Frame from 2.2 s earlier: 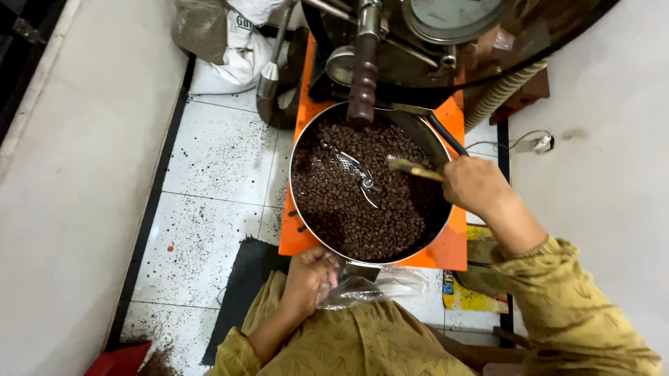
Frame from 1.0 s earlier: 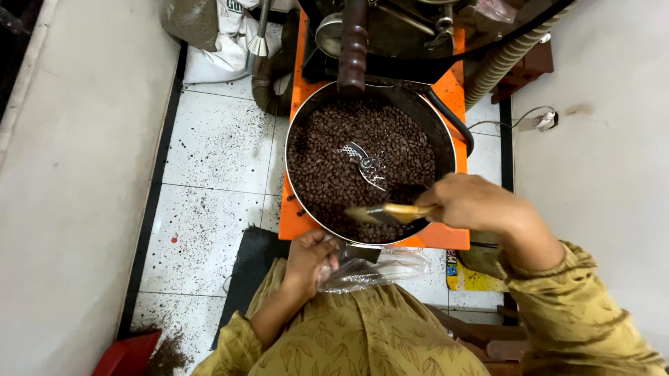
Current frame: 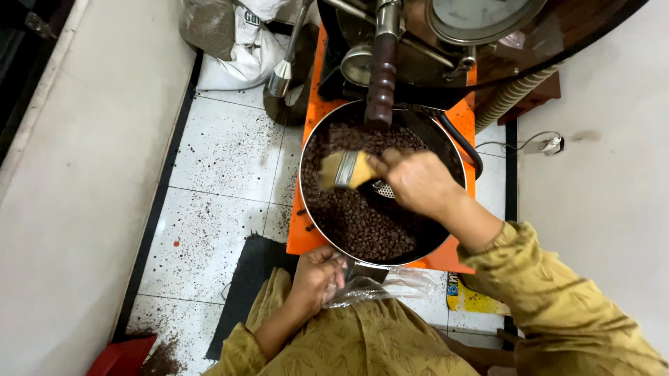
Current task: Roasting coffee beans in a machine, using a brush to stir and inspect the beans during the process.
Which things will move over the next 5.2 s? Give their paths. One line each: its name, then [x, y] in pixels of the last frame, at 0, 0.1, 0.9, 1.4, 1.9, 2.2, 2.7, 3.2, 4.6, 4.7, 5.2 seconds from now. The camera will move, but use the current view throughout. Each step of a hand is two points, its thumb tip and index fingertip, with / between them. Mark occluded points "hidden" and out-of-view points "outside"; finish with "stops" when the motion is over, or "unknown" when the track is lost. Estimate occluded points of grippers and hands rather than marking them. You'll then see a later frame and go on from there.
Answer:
wooden-handled paintbrush: [355, 169] [363, 156] [414, 223] [387, 226] [353, 161] [415, 152] [411, 224] [410, 218] [370, 152] [381, 143] [429, 193]
right hand: [392, 174]/[371, 158] [403, 163]/[396, 156] [448, 230]/[457, 243] [412, 228]/[425, 236] [386, 168]/[377, 161] [449, 163]/[452, 169] [444, 223]/[451, 241] [441, 214]/[453, 220] [402, 163]/[405, 172] [416, 156]/[429, 161] [461, 198]/[471, 206]

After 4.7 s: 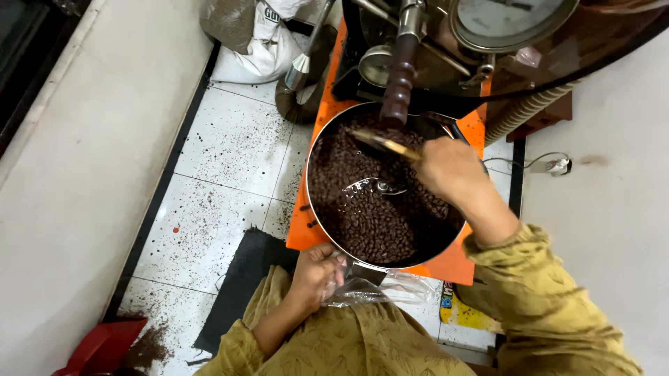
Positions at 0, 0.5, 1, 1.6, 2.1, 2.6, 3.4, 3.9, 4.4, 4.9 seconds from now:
wooden-handled paintbrush: [389, 145] [433, 199] [396, 235] [403, 230] [413, 232] [397, 179] [395, 234] [401, 238] [379, 227] [374, 155]
right hand: [423, 161]/[435, 167] [464, 207]/[474, 216] [424, 239]/[424, 250] [432, 232]/[440, 243] [446, 236]/[457, 242] [440, 196]/[454, 205] [413, 236]/[427, 247] [421, 240]/[433, 250] [414, 243]/[424, 244] [413, 167]/[420, 173]

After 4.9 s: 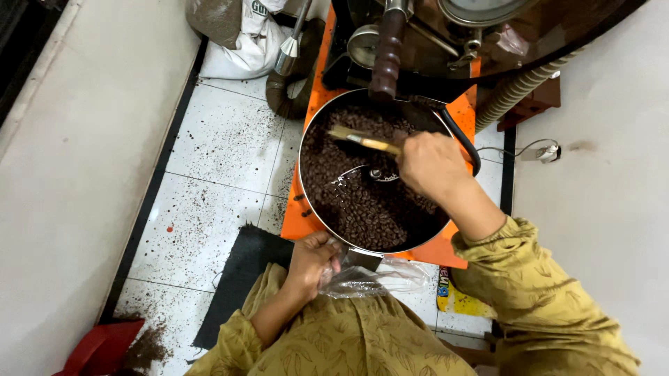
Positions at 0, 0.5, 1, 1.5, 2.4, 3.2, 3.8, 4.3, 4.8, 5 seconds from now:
wooden-handled paintbrush: [368, 142] [423, 173] [387, 221] [390, 222] [385, 221] [402, 124] [423, 126] [425, 197] [390, 220] [419, 203]
right hand: [407, 153]/[414, 159] [457, 180]/[463, 187] [408, 221]/[397, 218] [412, 223]/[402, 217] [409, 227]/[415, 233] [436, 139]/[439, 140] [462, 145]/[442, 123] [457, 205]/[453, 209] [412, 224]/[398, 221] [449, 205]/[450, 210]

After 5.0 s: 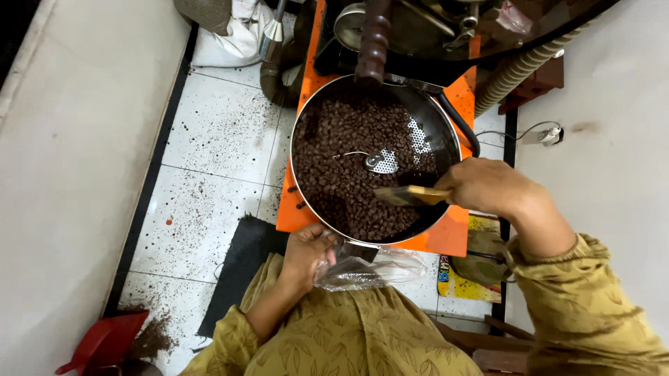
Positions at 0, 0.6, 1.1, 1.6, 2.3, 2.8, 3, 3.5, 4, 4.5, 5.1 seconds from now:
wooden-handled paintbrush: [416, 195] [410, 212] [371, 190] [386, 122] [387, 220] [392, 222] [381, 215] [344, 144] [419, 142] [400, 212] [398, 219]
right hand: [446, 196]/[448, 201] [438, 206]/[425, 202] [412, 208]/[391, 193] [418, 138]/[422, 140] [411, 225]/[400, 220] [416, 231]/[406, 227] [421, 226]/[410, 221] [373, 157]/[377, 155] [453, 157]/[456, 164] [427, 220]/[428, 220] [426, 233]/[418, 230]

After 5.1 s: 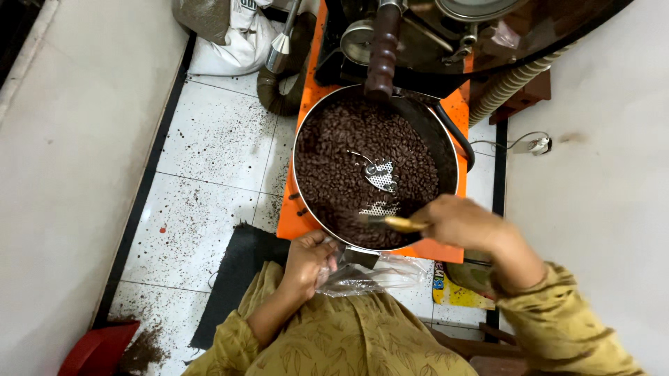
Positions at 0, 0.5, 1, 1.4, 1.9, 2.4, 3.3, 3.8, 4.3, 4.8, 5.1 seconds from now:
wooden-handled paintbrush: [395, 222] [353, 208] [375, 126] [417, 176] [388, 225] [385, 226] [402, 220] [372, 193] [383, 195] [422, 146] [416, 206]
right hand: [422, 236]/[415, 234] [380, 222]/[388, 226] [414, 136]/[405, 131] [460, 189]/[459, 193] [410, 232]/[403, 228] [408, 231]/[405, 232] [431, 220]/[433, 229] [407, 202]/[400, 200] [424, 205]/[439, 216] [451, 163]/[458, 167] [453, 220]/[457, 229]

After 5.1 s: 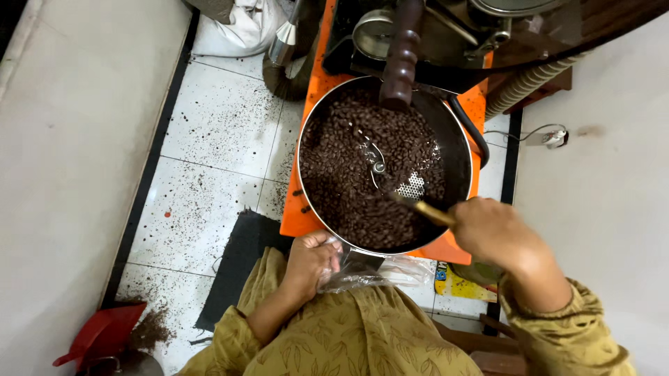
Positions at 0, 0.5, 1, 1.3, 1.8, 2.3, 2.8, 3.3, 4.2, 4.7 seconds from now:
wooden-handled paintbrush: [424, 208] [391, 219] [406, 219] [393, 222] [404, 229] [383, 116] [412, 209] [409, 210] [374, 181] [413, 129]
right hand: [463, 226]/[466, 234] [431, 228]/[431, 238] [450, 223]/[455, 230] [412, 221]/[411, 226] [436, 231]/[444, 240] [421, 141]/[422, 134] [441, 217]/[440, 220] [437, 216]/[445, 221] [418, 201]/[407, 187] [453, 145]/[454, 149]

